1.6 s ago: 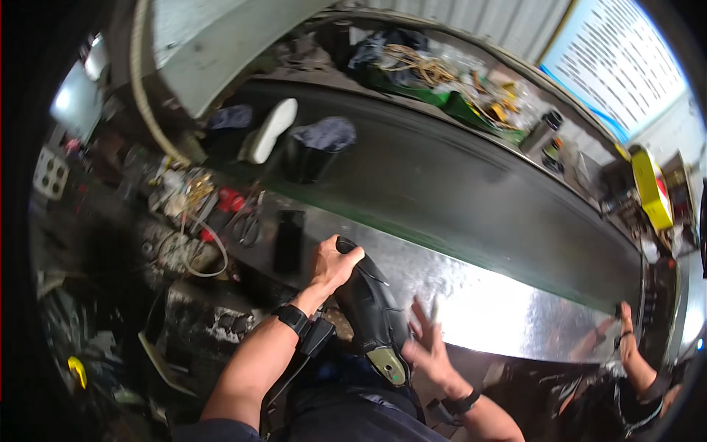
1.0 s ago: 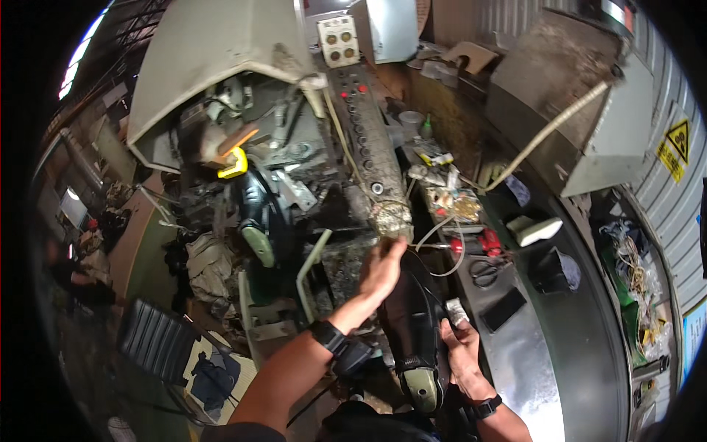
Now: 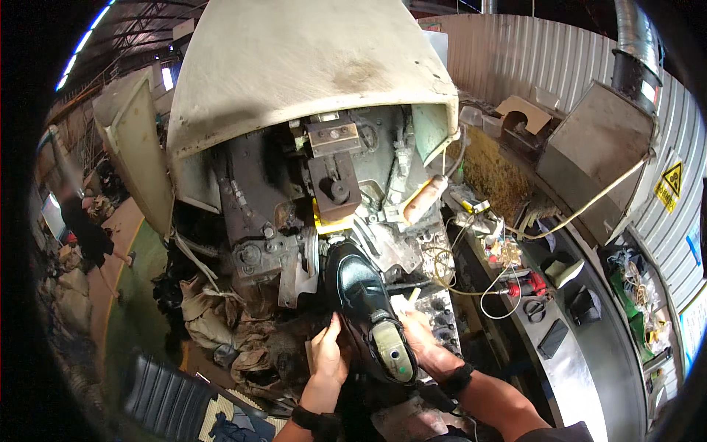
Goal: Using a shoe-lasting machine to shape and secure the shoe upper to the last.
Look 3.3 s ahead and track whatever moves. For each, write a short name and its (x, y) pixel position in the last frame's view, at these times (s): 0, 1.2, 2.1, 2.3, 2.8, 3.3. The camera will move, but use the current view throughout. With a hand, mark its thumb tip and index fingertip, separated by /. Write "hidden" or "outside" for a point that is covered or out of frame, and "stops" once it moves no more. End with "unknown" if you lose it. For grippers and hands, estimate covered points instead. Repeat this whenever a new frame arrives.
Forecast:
left hand: (331, 317)/(348, 315) (329, 314)/(342, 312) (298, 393)/(290, 386) (301, 368)/(298, 359) (357, 385)/(355, 384) (347, 404)/(345, 398)
right hand: (390, 309)/(386, 307) (385, 302)/(382, 298) (436, 314)/(436, 313) (419, 312)/(416, 313) (398, 309)/(388, 306) (395, 322)/(392, 321)

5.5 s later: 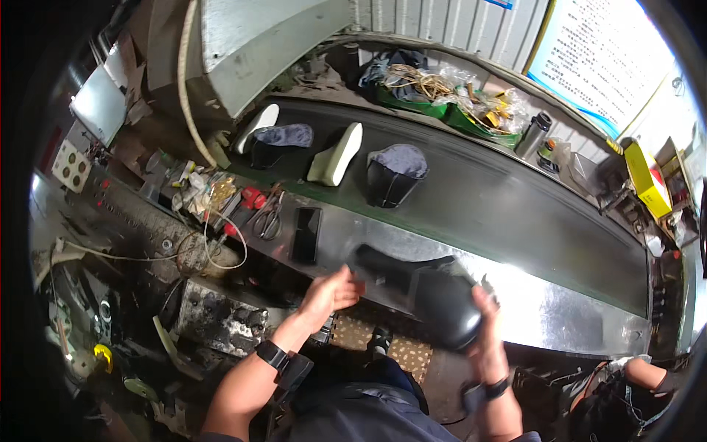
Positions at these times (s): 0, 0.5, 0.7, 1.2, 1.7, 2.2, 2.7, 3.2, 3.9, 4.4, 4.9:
black leather shoe on green last: (122, 378) (122, 378) (122, 378) (122, 378) (131, 381) (184, 358) (318, 301) (544, 248) (579, 248) stops
black leather shoe on green last: (425, 293) (565, 252) (565, 252) (565, 252) (565, 252) (565, 252) hidden hidden hidden hidden hidden
black shoe upper with gray lining: (394, 175) (394, 175) (394, 175) (394, 175) (394, 175) (394, 175) (394, 175) (394, 175) (394, 175) (431, 177) (470, 309)
pale green shoe last: (336, 156) (336, 156) (336, 156) (336, 156) (336, 156) (336, 156) (336, 156) (336, 156) (336, 156) (336, 156) (387, 167)
left hand: (346, 272)/(356, 275) (305, 321)/(302, 304) (321, 313)/(321, 299) (233, 304)/(229, 295) (161, 384)/(143, 394) (174, 372)/(171, 365) (284, 304)/(299, 304) (288, 305)/(292, 303) (334, 248)/(337, 246) (441, 207)/(441, 202) (384, 202)/(372, 163)
right hand: (478, 292)/(471, 284) (535, 270)/(534, 270) (453, 282)/(447, 283) (375, 294)/(377, 290) (346, 287)/(355, 285) (322, 289)/(335, 291) (391, 270)/(395, 255) (538, 256)/(553, 253) (446, 211)/(448, 207) (436, 308)/(455, 304) (473, 353)/(473, 342)

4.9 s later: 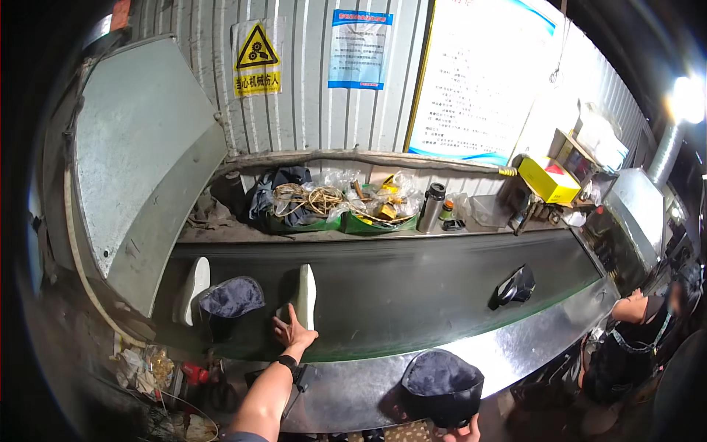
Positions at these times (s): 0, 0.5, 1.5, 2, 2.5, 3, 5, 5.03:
black shoe upper with gray lining: (442, 387) (432, 376) (374, 397) (379, 411) (362, 414) outside hidden hidden
pale green shoe last: (303, 298) (347, 368) (392, 429) (408, 439) outside outside hidden hidden
left hand: (315, 335)/(288, 301) (345, 406)/(362, 391) (353, 348)/(349, 353) (375, 381)/(343, 371) (340, 381)/(326, 382) outside unknown
right hand: (468, 419)/(462, 411) (472, 391)/(456, 388) (390, 437)/(418, 412) outside/(428, 408) outside/(411, 420) outside unknown

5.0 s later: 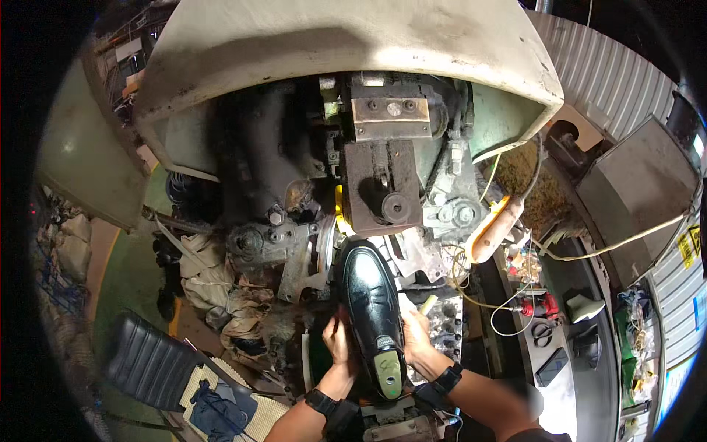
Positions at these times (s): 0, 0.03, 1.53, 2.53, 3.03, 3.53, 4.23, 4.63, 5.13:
black shoe upper with gray lining: (370, 307) (370, 307) (390, 309) stops
pale green shoe last: (388, 372) (388, 372) (401, 363) stops
black shoe upper with gray lining: (587, 346) (587, 346) (587, 346) (587, 346) (601, 408) (590, 441) outside (600, 434) (586, 422)
pale green shoe last: (584, 307) (584, 307) (584, 307) (584, 307) (584, 307) (588, 327) (580, 420) (586, 405) outside
left hand: (338, 310)/(349, 307) (338, 310)/(350, 307) (299, 356)/(302, 351) (495, 394)/(500, 386) (567, 358)/(571, 356) (568, 344)/(579, 319) outside (583, 402)/(574, 410) (567, 391)/(560, 392)
right hand: (396, 301)/(389, 302) (396, 301)/(390, 301) (481, 411)/(486, 404) (571, 367)/(564, 378) (574, 440)/(578, 439) outside outside outside outside

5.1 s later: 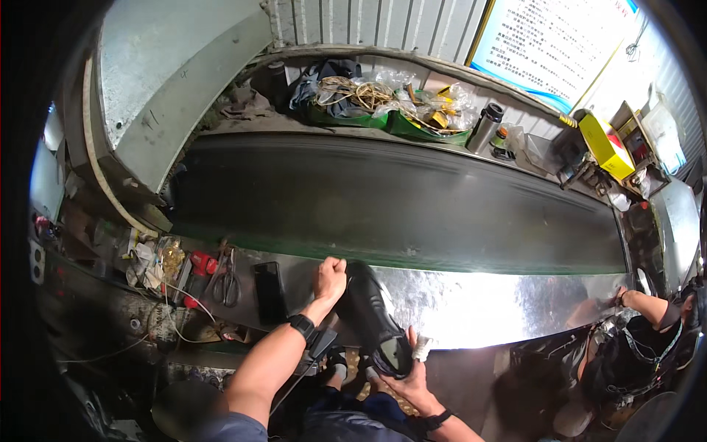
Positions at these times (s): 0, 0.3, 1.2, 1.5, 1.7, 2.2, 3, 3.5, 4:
black shoe upper with gray lining: (370, 313) (369, 319) (321, 369) (224, 429) outside outside outside stops
pale green shoe last: (391, 352) (392, 366) (376, 405) outside outside outside outside outside outside
left hand: (344, 259)/(342, 265) (367, 279)/(343, 270) (270, 332)/(256, 331) (166, 401)/(155, 395) unknown
right hand: (382, 370)/(420, 333) (387, 380)/(403, 338) (338, 348)/(342, 340) (241, 402)/(240, 398) (200, 436)/(198, 432) outside (160, 438)/(161, 435) (158, 432)/(157, 426) (161, 427)/(167, 426)

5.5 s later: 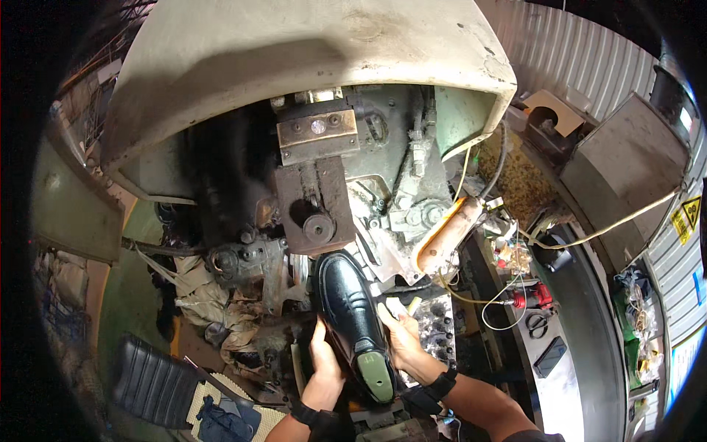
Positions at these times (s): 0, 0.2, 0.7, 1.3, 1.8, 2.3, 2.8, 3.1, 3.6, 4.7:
black shoe upper with gray lining: hidden hidden hidden outside (580, 423) (593, 423) outside outside outside hidden
pale green shoe last: hidden hidden hidden outside (519, 434) (579, 424) outside hidden hidden hidden
black shoe upper with gray lining: (347, 309) (348, 310) (348, 310) (348, 310) (348, 310) hidden hidden hidden hidden (290, 304)
pale green shoe last: (374, 376) (375, 375) (375, 375) (375, 375) (375, 375) (375, 375) hidden hidden hidden (320, 352)
left hand: (319, 315)/(342, 308) (339, 365)/(332, 362) (359, 402)/(348, 384) (205, 384)/(220, 362) (474, 357)/(475, 353) (557, 388)/(547, 389) (520, 386)/(522, 373) (539, 338)/(546, 319) (534, 320)/(540, 302) (332, 351)/(292, 328)
right hand: (384, 307)/(384, 304) (424, 313)/(427, 311) (458, 331)/(469, 323) outside/(385, 425) outside/(556, 415) (584, 431)/(581, 431) outside outside outside (541, 381)/(536, 381)

